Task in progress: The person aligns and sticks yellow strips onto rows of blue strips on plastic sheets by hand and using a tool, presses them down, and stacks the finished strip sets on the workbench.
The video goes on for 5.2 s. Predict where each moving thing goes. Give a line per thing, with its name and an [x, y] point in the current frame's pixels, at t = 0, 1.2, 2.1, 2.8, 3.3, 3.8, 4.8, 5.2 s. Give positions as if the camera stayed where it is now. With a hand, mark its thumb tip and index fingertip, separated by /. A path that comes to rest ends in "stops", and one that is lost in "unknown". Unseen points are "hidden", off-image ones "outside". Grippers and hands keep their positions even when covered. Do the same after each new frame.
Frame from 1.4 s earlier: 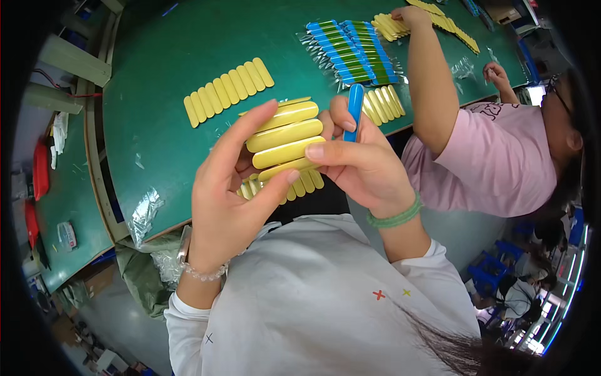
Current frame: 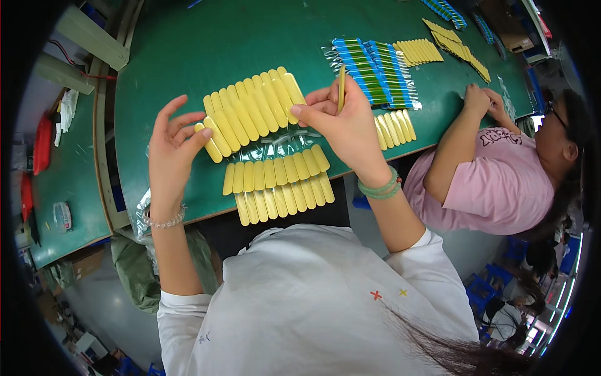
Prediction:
single blue and yellow stick tool: [341, 89] [398, 152] [350, 171] [361, 178] [360, 190] [348, 197] [357, 181] [357, 178]
row of yellow and blue strips: [252, 111] [317, 169] [263, 134] [287, 136] [281, 128] [289, 132] [288, 131] [290, 144]
left hand: [207, 130]/[187, 97] [288, 192]/[289, 168] [256, 161]/[249, 149] [267, 162]/[266, 148] [275, 153]/[275, 138] [285, 153]/[284, 143] [294, 149]/[289, 146] [288, 151]/[282, 151]
right hand: [297, 107]/[324, 99] [351, 188]/[383, 164] [276, 173]/[323, 177] [286, 172]/[334, 182] [297, 164]/[331, 185] [305, 163]/[328, 179] [303, 164]/[332, 177] [300, 166]/[335, 179]

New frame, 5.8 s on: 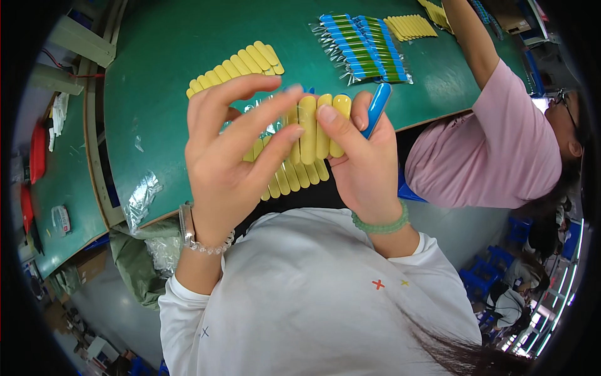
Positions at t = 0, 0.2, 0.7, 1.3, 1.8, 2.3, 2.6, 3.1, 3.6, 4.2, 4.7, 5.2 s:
single blue and yellow stick tool: [376, 110] [372, 110] [356, 122] [372, 81] [374, 100] [387, 90] [370, 80] [291, 27] [303, 43] [391, 107] [338, 93] [322, 109]
row of yellow and blue strips: [305, 129] [298, 139] [284, 154] [306, 124] [291, 151] [268, 136] [253, 119] [231, 75] stops
clear plastic film strip: hidden hidden hidden [256, 108] [256, 108] [256, 108] [256, 108] [256, 108] [272, 109] [178, 97] [142, 195] [127, 196]
left hand: [280, 128]/[282, 92] [274, 124]/[278, 105] [271, 135]/[262, 130] [291, 221]/[297, 209] [236, 177]/[208, 152] [220, 169]/[176, 151] [202, 148]/[164, 146] [202, 108]/[171, 108] [260, 127]/[253, 107] [176, 106]/[178, 105] [163, 213]/[141, 198] [229, 184]/[221, 166]
right hand: [332, 100]/[360, 120] [326, 108]/[355, 127] [309, 161]/[342, 139] [356, 106]/[368, 95] [346, 135]/[365, 112] [352, 119]/[373, 98] [323, 99]/[353, 87] [268, 55]/[284, 42] [279, 82]/[291, 39] [360, 102]/[378, 107] [305, 106]/[326, 101] [311, 114]/[312, 113]

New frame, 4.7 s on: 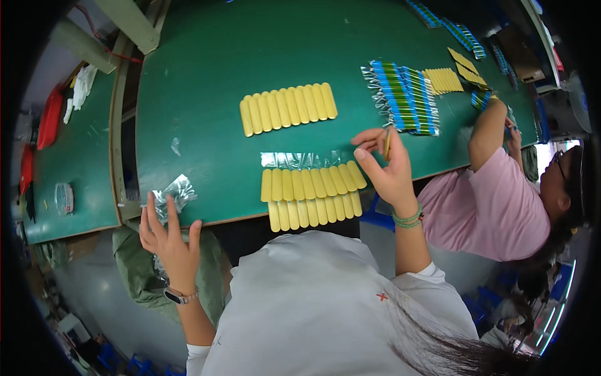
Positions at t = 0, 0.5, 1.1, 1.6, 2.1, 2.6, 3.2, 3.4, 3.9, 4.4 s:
single blue and yellow stick tool: [387, 144] [368, 154] [371, 146] [373, 139] [372, 142] [373, 144] [373, 146] [376, 142] [376, 145] [369, 141]
row of yellow and blue strips: [313, 182] [313, 182] [313, 182] [318, 150] [315, 156] [314, 158] [317, 157] [318, 151] [319, 153] [314, 150]
left hand: [191, 219]/[171, 198] [270, 205]/[269, 187] [270, 204]/[270, 191] [296, 145]/[322, 106] [343, 154]/[363, 126] [331, 162]/[359, 132] [314, 170]/[348, 136] [307, 167]/[341, 129] [309, 163]/[326, 131] [293, 163]/[311, 131]
right hand: [357, 149]/[375, 148] [359, 156]/[359, 154] [281, 169]/[286, 162] [372, 151]/[375, 152] [349, 152]/[365, 150] [350, 155]/[362, 153] [352, 155]/[366, 154] [353, 152]/[369, 154] [352, 151]/[365, 155] [347, 153]/[366, 154]

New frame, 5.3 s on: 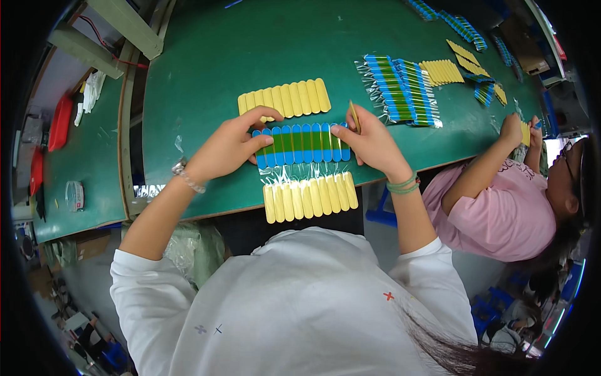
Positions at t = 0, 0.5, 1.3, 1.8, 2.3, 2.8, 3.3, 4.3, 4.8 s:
single blue and yellow stick tool: [355, 118] [347, 183] [336, 169] [342, 166] [312, 115] [300, 114] [308, 113] [256, 116] [251, 128]
left hand: [271, 142]/[277, 121] [264, 167]/[266, 151] [262, 166]/[272, 138] [258, 161]/[272, 144] [281, 150]/[277, 142] [277, 136]/[279, 134] [265, 146]/[271, 138] [261, 172]/[260, 155] [259, 177]/[262, 170]
right hand: [332, 129]/[353, 130] [345, 166]/[350, 163] [335, 163]/[336, 153] [336, 171]/[334, 151] [305, 147]/[315, 130] [297, 147]/[306, 135] [296, 144]/[313, 130] [255, 146]/[271, 126] [254, 157]/[270, 134]

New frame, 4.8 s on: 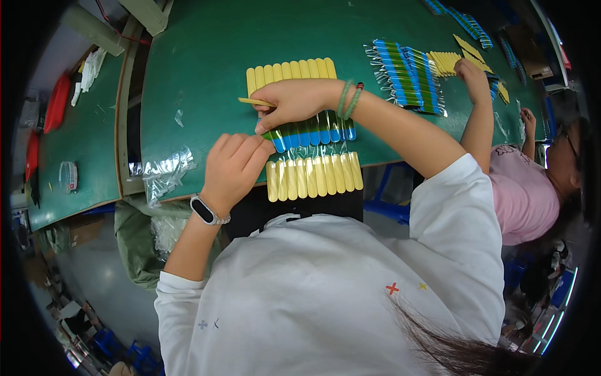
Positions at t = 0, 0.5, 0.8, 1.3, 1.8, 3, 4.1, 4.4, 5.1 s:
single blue and yellow stick tool: [256, 102] [348, 135] [351, 161] [429, 271] [407, 142] [383, 97] [314, 144] [371, 148] [362, 139]
row of yellow and blue strips: [310, 132] [303, 125] [307, 126] [321, 243] [317, 173] [294, 78] stops
row of yellow and blue strips: [315, 177] [315, 177] [315, 177] [315, 177] [315, 177] [315, 177] [315, 177] [315, 177] [329, 142]
clear plastic film strip: hidden hidden hidden [312, 129] [312, 129] [349, 126] [173, 162] stops
left hand: [262, 154]/[265, 145] [270, 146]/[276, 121] [271, 141]/[280, 126] [270, 237]/[268, 230] [256, 176]/[244, 135] [344, 149]/[345, 132] [178, 179]/[159, 154] [303, 207]/[314, 164] [323, 151]/[357, 108]
right hand: [258, 132]/[276, 109] [343, 144]/[340, 122] [348, 147]/[349, 142] [379, 234]/[406, 233] [383, 154]/[401, 157] [377, 98]/[374, 114] [306, 155]/[313, 149] [362, 150]/[372, 146] [342, 148]/[357, 138]

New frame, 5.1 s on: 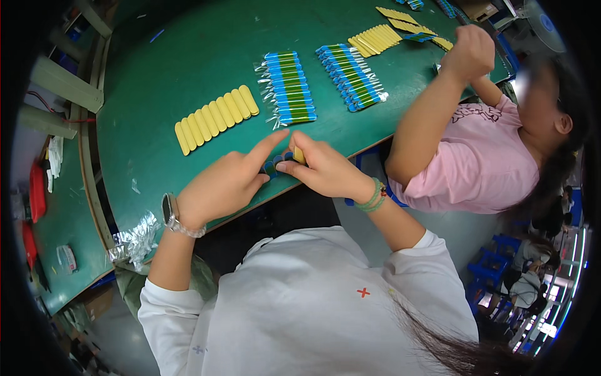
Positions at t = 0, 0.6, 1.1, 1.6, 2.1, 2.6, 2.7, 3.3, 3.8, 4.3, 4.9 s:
single blue and yellow stick tool: [299, 155] [295, 161] [293, 138] [295, 147] [296, 147] [286, 134] [283, 134] [278, 134] [291, 142] [309, 207] [323, 217]
row of yellow and blue strips: [268, 169] [257, 175] [249, 180] [262, 172] [248, 181] [253, 175] [253, 174] [250, 177] [252, 178] [249, 178] [262, 220]
left hand: [261, 181]/[280, 129] [275, 180]/[300, 131] [276, 163]/[288, 116] [274, 170]/[289, 122] [277, 172]/[287, 129] [253, 186]/[264, 149] [245, 187]/[255, 154] [235, 180]/[237, 162] [233, 196]/[226, 171] [225, 213]/[224, 206] [247, 260]/[244, 256]
right hand: [281, 171]/[293, 156] [285, 183]/[286, 156] [278, 144]/[289, 143] [283, 159]/[295, 148] [284, 164]/[290, 153] [269, 156]/[280, 146] [267, 155]/[278, 144] [266, 152]/[275, 142] [272, 157]/[292, 149] [291, 183]/[289, 178] [302, 194]/[303, 191]

